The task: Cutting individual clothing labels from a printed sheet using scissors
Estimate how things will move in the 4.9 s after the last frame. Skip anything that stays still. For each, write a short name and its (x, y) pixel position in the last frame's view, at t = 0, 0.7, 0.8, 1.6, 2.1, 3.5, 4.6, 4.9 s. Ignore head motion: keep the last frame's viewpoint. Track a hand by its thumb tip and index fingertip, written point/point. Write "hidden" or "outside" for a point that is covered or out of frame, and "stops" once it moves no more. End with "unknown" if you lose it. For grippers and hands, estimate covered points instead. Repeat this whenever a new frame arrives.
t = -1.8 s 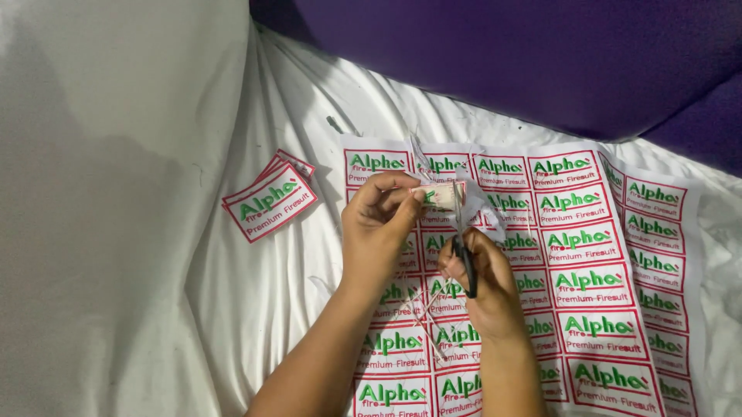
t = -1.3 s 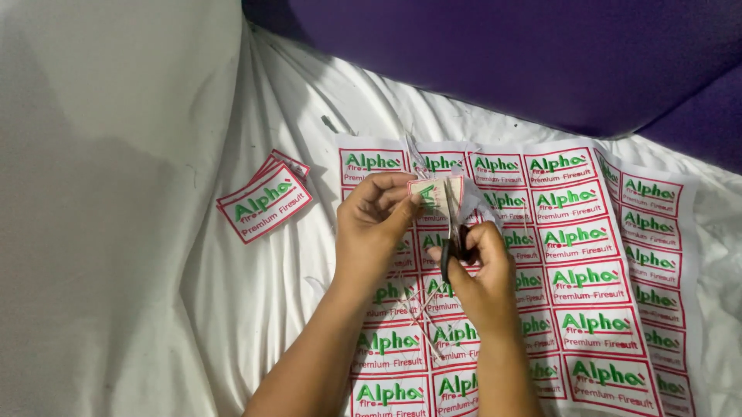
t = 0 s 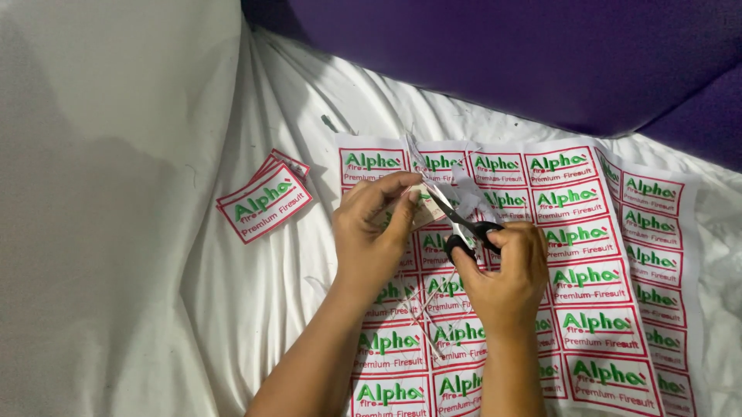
black-handled scissors: (456, 218) (453, 220) (452, 221) (451, 224) (504, 229) (484, 217) (535, 222) (529, 219)
cut-out Alpha label: (420, 205) (418, 206) (418, 206) (423, 205) (462, 230) (436, 216) (464, 239) (453, 236)
left hand: (413, 192)/(416, 177) (419, 196)/(416, 171) (418, 196)/(415, 172) (411, 193)/(412, 172) (473, 234)/(480, 199) (430, 200)/(428, 184) (463, 224)/(471, 215) (452, 218)/(457, 204)
right hand: (459, 240)/(492, 242) (455, 244)/(486, 243) (454, 246)/(484, 244) (450, 250)/(480, 245) (479, 232)/(518, 240) (475, 239)/(502, 248) (501, 231)/(525, 233) (500, 230)/(522, 235)

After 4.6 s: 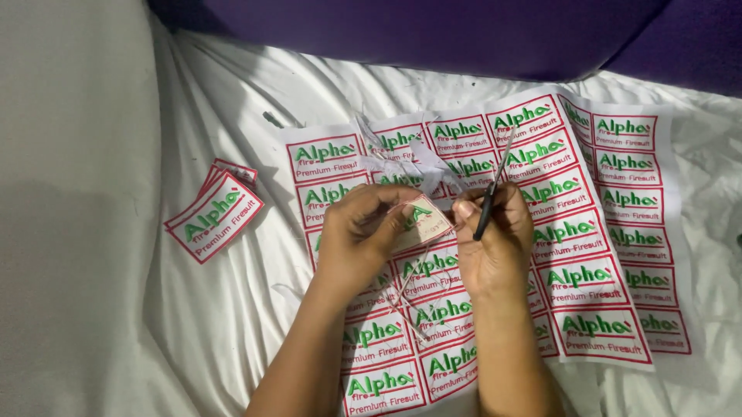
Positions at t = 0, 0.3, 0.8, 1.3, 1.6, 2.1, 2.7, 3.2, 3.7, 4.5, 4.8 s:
black-handled scissors: (493, 189) (486, 188) (497, 189) (497, 188) (449, 192) (446, 196) (451, 197) (436, 199) (472, 188) (469, 188) (460, 193)
cut-out Alpha label: (417, 222) (408, 219) (401, 213) (406, 215) (404, 211) (403, 216) (406, 219) (392, 202) (403, 194) (392, 185) (401, 182)
left hand: (414, 207)/(420, 195) (404, 201)/(407, 186) (390, 190)/(389, 172) (392, 193)/(388, 172) (392, 193)/(387, 170) (388, 196)/(394, 171) (378, 202)/(394, 179) (354, 181)/(364, 161) (408, 208)/(401, 186) (385, 187)/(391, 181) (434, 214)/(419, 192)
right hand: (460, 204)/(485, 202) (458, 204)/(482, 204) (465, 201)/(486, 206) (466, 200)/(485, 206) (426, 214)/(459, 214) (422, 218)/(460, 217) (428, 216)/(464, 218) (415, 222)/(449, 219) (450, 206)/(477, 209) (447, 205)/(468, 207) (439, 211)/(468, 212)

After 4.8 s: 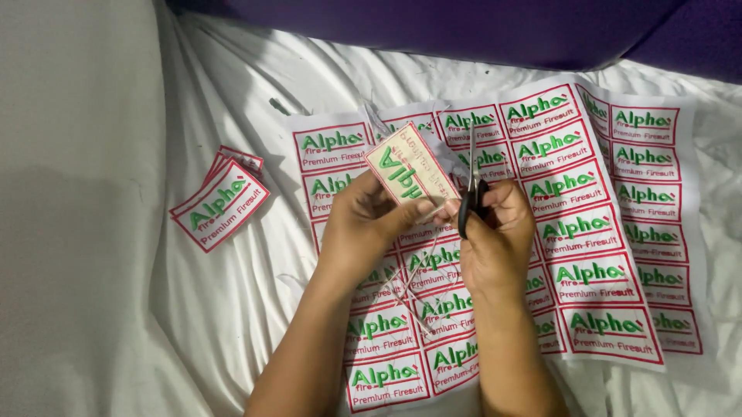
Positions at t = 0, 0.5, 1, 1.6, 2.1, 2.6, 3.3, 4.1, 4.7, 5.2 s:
black-handled scissors: (472, 185) (476, 184) (427, 198) (427, 196) (430, 194) (431, 193) (428, 196) (430, 195) (440, 188) (415, 205)
cut-out Alpha label: (412, 173) (415, 154) (340, 134) (341, 136) (343, 137) (344, 141) (341, 138) (343, 136) stops
left hand: (445, 207)/(430, 184) (418, 198)/(413, 178) (361, 172)/(348, 159) (371, 175)/(358, 164) (373, 175)/(360, 162) (382, 175)/(366, 161) (372, 177)/(368, 164) (368, 179)/(365, 158) (364, 177)/(361, 159) (365, 175)/(355, 164)
right hand: (449, 203)/(480, 205) (449, 200)/(476, 203) (430, 222)/(459, 209) (428, 222)/(459, 214) (431, 219)/(462, 216) (431, 218)/(462, 216) (428, 220)/(462, 217) (414, 217)/(454, 216) (415, 218)/(450, 222) (404, 232)/(444, 219)

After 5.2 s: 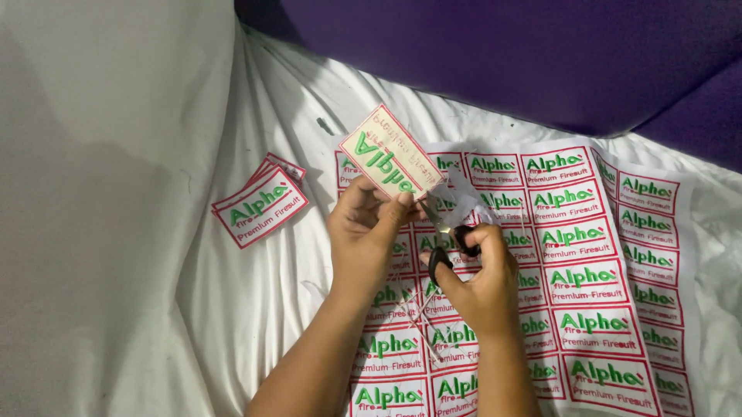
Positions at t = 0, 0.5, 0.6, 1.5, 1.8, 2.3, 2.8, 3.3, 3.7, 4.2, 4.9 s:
black-handled scissors: (442, 232) (443, 229) (444, 229) (509, 229) (504, 231) (517, 222) (444, 245) stops
cut-out Alpha label: (391, 155) (395, 156) (395, 156) (467, 201) (464, 198) (456, 194) (416, 161) (423, 160) (426, 161) (427, 160) (432, 161)
left hand: (406, 196)/(398, 185) (409, 197)/(407, 183) (412, 199)/(409, 183) (483, 244)/(481, 219) (479, 235)/(473, 232) (449, 215)/(450, 218) (406, 188)/(406, 192) (412, 194)/(412, 197) (410, 193)/(412, 202) stops
right hand: (428, 255)/(468, 249) (445, 256)/(473, 250) (444, 256)/(472, 250) (482, 238)/(510, 244) (475, 238)/(506, 244) (485, 234)/(505, 237) (461, 272)/(432, 284) (466, 266)/(439, 286) (471, 266)/(441, 287) stops

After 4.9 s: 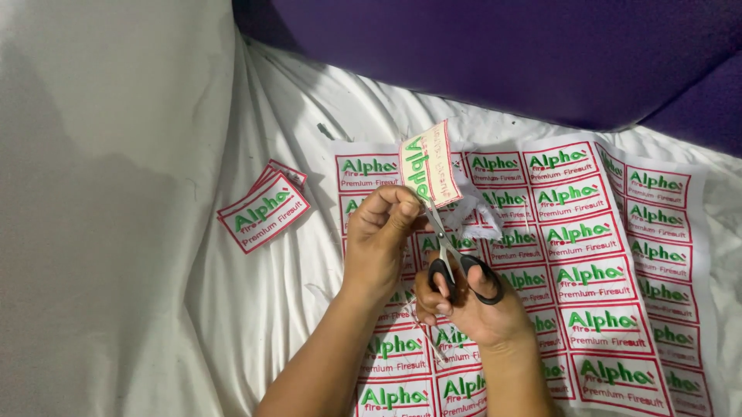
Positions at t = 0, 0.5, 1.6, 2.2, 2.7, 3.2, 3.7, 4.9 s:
black-handled scissors: (445, 244) (444, 246) (497, 226) (549, 227) (527, 217) (535, 224) (529, 233) (538, 250)
cut-out Alpha label: (430, 167) (428, 165) (422, 164) (498, 202) (466, 212) (477, 237) (476, 233) (458, 220)
left hand: (413, 201)/(415, 208) (411, 202)/(412, 210) (411, 201)/(411, 210) (400, 182)/(418, 201) (451, 213)/(455, 206) (458, 219)/(479, 229) (461, 240)/(441, 191) (449, 241)/(451, 224)
right hand: (476, 271)/(445, 292) (469, 271)/(446, 294) (491, 260)/(477, 266) (505, 234)/(533, 234) (507, 234)/(500, 230) (494, 234)/(499, 230) (494, 235)/(522, 244) (506, 239)/(534, 251)

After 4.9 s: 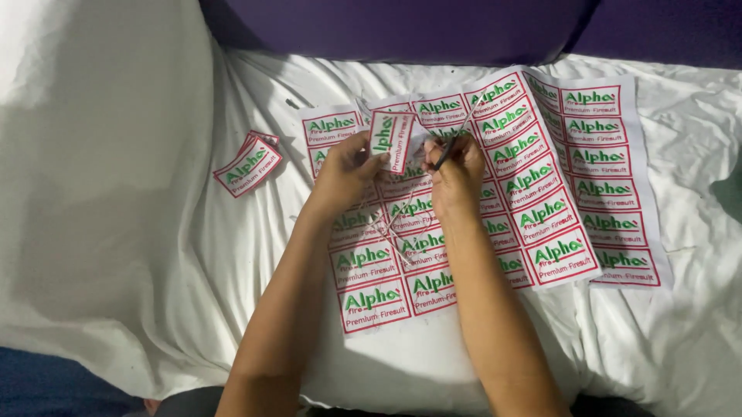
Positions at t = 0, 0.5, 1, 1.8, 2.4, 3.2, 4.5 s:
black-handled scissors: (450, 145) (460, 133) (459, 133) (454, 131) (421, 132) (383, 164) (397, 146)
cut-out Alpha label: (392, 141) (407, 139) (412, 127) (409, 124) (387, 127) (357, 154) (370, 171)
left hand: (388, 159)/(388, 146) (347, 126)/(355, 122) (342, 124)/(354, 132) (363, 140)/(363, 141) (349, 130)/(353, 129) (352, 136)/(344, 120) (370, 138)/(367, 135)
right hand: (424, 141)/(448, 147) (427, 138)/(448, 141) (430, 136)/(451, 143) (426, 137)/(446, 144) (395, 140)/(415, 147) (389, 184)/(403, 172) (386, 161)/(414, 158)

